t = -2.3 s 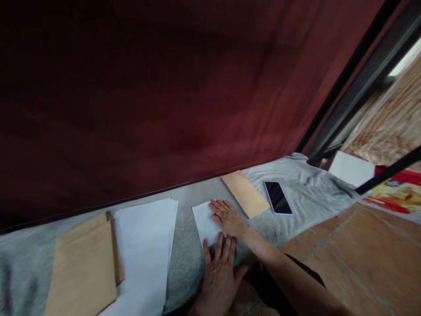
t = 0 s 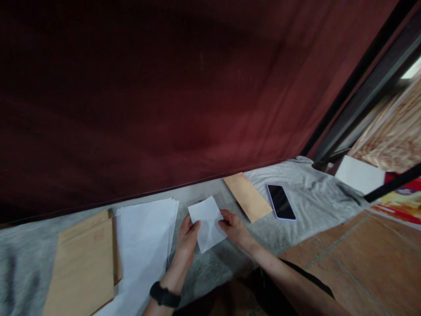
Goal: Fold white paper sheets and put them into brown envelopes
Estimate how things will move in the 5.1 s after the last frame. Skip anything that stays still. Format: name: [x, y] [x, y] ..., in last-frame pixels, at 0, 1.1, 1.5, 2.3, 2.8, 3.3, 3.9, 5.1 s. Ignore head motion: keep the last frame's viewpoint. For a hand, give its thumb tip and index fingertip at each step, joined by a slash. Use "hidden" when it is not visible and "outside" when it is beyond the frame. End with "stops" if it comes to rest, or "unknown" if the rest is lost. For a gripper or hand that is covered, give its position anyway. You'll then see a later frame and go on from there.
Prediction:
left hand: [201, 221]/[198, 214] [218, 227]/[215, 212] [227, 239]/[222, 220] [237, 263]/[232, 243] [243, 281]/[238, 251] [201, 234]/[200, 220] [200, 224]/[201, 216] [208, 239]/[206, 219]
right hand: [221, 222]/[216, 213] [225, 226]/[221, 217] [227, 225]/[223, 216] [206, 231]/[199, 230] [202, 225]/[197, 217] [217, 214]/[215, 201] [213, 211]/[212, 201] [231, 224]/[228, 225]

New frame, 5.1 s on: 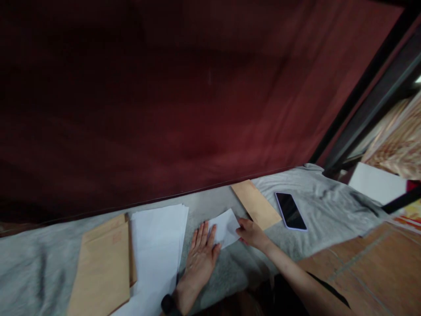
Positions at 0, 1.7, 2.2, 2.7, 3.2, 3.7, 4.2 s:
folded white paper sheet: [223, 230] [218, 237] [218, 236] [218, 239] [219, 219] stops
brown envelope: [102, 275] hidden [100, 270] [156, 236] [199, 211] [201, 224] [201, 226]
right hand: [239, 232]/[237, 234] [214, 250]/[212, 230] [215, 249]/[212, 230] [215, 223]/[212, 217] [222, 212]/[218, 212] [222, 216]/[218, 217] [223, 220]/[221, 221]

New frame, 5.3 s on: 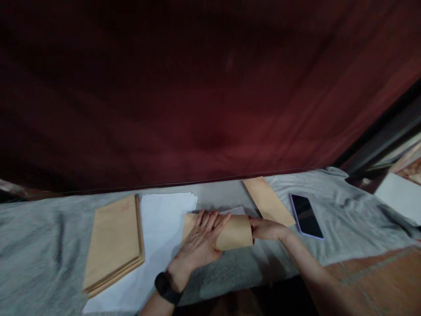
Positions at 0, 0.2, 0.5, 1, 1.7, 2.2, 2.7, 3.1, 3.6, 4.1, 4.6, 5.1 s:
folded white paper sheet: [234, 212] [234, 212] [234, 212] [234, 212] [231, 227] [245, 201] [239, 208] [239, 211] [241, 208] [244, 213] [243, 207] [244, 206]
brown envelope: [220, 232] [224, 234] [225, 239] [217, 230] [192, 226] [191, 224] [188, 218] [189, 216] [195, 215] [207, 218] [212, 218] [212, 219]
left hand: [218, 248]/[229, 215] [220, 253]/[233, 220] [221, 257]/[237, 226] [207, 244]/[219, 213] [185, 242]/[191, 207] [185, 240]/[189, 205] [184, 230]/[186, 200] [185, 229]/[186, 200] [192, 230]/[192, 199] [200, 232]/[203, 202] [204, 233]/[209, 203] [206, 232]/[209, 203]

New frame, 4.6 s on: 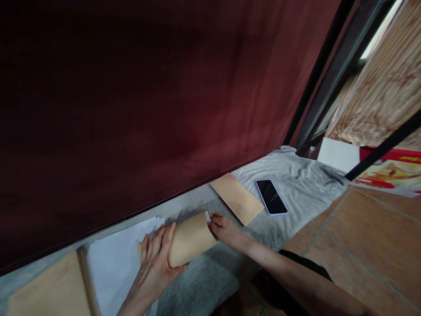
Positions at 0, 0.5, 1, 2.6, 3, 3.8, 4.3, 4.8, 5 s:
brown envelope: [181, 241] [182, 240] [182, 238] [188, 214] [184, 221] [195, 228] [195, 236] stops
left hand: [178, 259]/[173, 225] [181, 257]/[174, 224] [182, 256]/[174, 224] [174, 235]/[153, 223] [206, 243]/[202, 235] [199, 259]/[196, 252] [199, 265]/[191, 267] [201, 215]/[201, 203] [203, 212]/[203, 199]
right hand: [207, 224]/[209, 235] [209, 223]/[210, 229] [208, 222]/[208, 228] [214, 214]/[216, 213] [208, 223]/[210, 221] [216, 234]/[215, 229] [200, 255]/[194, 234] [199, 258]/[195, 236] [200, 255]/[195, 238]

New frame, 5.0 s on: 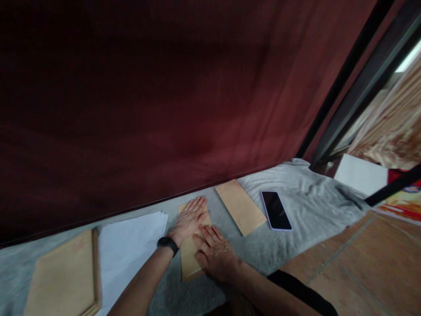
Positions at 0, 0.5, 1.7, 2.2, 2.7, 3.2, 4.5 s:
left hand: [205, 214]/[207, 202] [207, 233]/[209, 217] [216, 293]/[215, 266] outside/[216, 266] outside/[216, 268] outside/[215, 273] [194, 273]/[200, 265]
right hand: [197, 255]/[194, 238] [216, 239]/[207, 235] [205, 274]/[197, 251] [211, 254]/[204, 236] [201, 251]/[194, 235] [184, 268]/[175, 257] [212, 268]/[202, 260]

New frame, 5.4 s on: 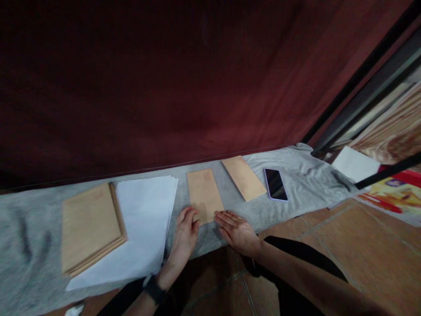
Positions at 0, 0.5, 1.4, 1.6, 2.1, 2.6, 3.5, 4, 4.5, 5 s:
brown envelope: [205, 197] [205, 195] [204, 188] [204, 195] [204, 197] [203, 198] [205, 194] [203, 197] stops
left hand: [196, 221]/[199, 214] [197, 220]/[192, 215] [209, 211]/[204, 209] [206, 215]/[199, 214] [197, 217]/[194, 212] [212, 198]/[214, 186] [211, 217]/[215, 201] [222, 246]/[215, 214] [219, 253]/[211, 218] [218, 251]/[211, 218]
right hand: [220, 230]/[213, 219] [216, 226]/[216, 221] [209, 214]/[204, 219] [211, 219]/[204, 228] [206, 243]/[202, 218] [205, 243]/[202, 218] [218, 236]/[207, 228] [213, 227]/[206, 210] [218, 230]/[214, 209] [215, 244]/[209, 221]

